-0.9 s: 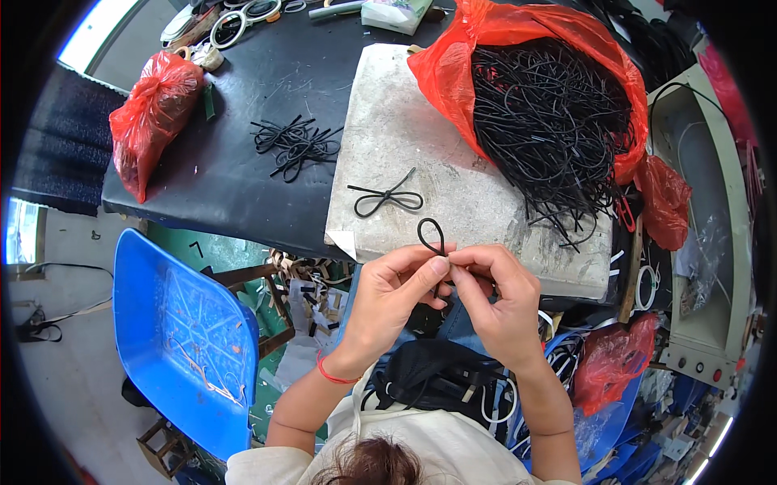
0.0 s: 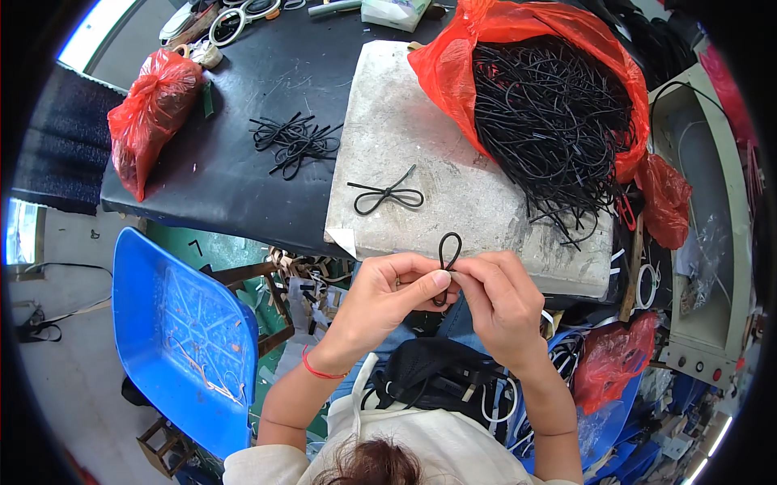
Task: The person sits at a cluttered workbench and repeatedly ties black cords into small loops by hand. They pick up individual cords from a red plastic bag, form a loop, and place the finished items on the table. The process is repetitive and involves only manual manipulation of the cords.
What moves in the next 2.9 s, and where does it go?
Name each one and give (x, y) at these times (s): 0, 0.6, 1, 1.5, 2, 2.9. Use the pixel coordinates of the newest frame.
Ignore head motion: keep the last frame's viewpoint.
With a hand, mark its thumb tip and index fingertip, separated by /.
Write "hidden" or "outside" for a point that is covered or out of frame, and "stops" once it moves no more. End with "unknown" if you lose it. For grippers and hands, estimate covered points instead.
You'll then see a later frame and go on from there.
black looped cord: (447, 267) (456, 270) (447, 262) (448, 263) (450, 257) (454, 293)
left hand: (444, 273)/(452, 276) (442, 281)/(454, 263) (435, 270)/(440, 255) (437, 274)/(435, 253) (436, 272)/(431, 252) (442, 302)/(433, 251)
right hand: (461, 278)/(464, 262) (470, 278)/(467, 269) (465, 299)/(455, 278) (454, 282)/(460, 284) (456, 272)/(460, 278) (467, 264)/(463, 273)

